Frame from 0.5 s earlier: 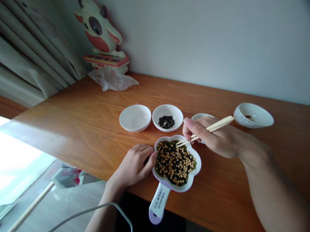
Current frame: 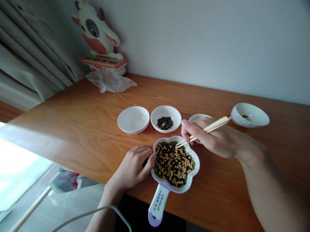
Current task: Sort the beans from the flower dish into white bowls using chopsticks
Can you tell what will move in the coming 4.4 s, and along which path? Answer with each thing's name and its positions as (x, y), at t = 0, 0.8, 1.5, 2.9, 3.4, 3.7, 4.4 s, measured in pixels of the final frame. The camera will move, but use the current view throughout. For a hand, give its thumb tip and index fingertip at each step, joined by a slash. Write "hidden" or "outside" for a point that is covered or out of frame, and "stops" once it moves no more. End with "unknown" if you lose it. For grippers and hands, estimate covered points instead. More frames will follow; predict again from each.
pair of wooden chopsticks: (203, 132) (206, 132) (204, 134) (204, 134) (205, 133) (244, 120) (223, 135)
right hand: (183, 126)/(190, 144) (185, 126)/(193, 143) (183, 129)/(192, 145) (182, 127)/(189, 146) (183, 123)/(190, 144) (217, 103)/(213, 133) (192, 124)/(192, 146)

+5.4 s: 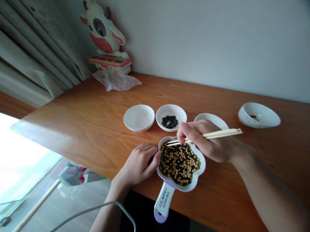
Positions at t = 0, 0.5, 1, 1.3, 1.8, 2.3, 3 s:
pair of wooden chopsticks: (203, 137) (204, 136) (202, 135) (198, 130) (199, 129) (219, 160) (221, 164)
right hand: (180, 129)/(185, 146) (181, 127)/(185, 146) (184, 124)/(185, 148) (188, 112)/(184, 141) (184, 116)/(183, 140) (230, 143)/(207, 162) (218, 149)/(206, 165)

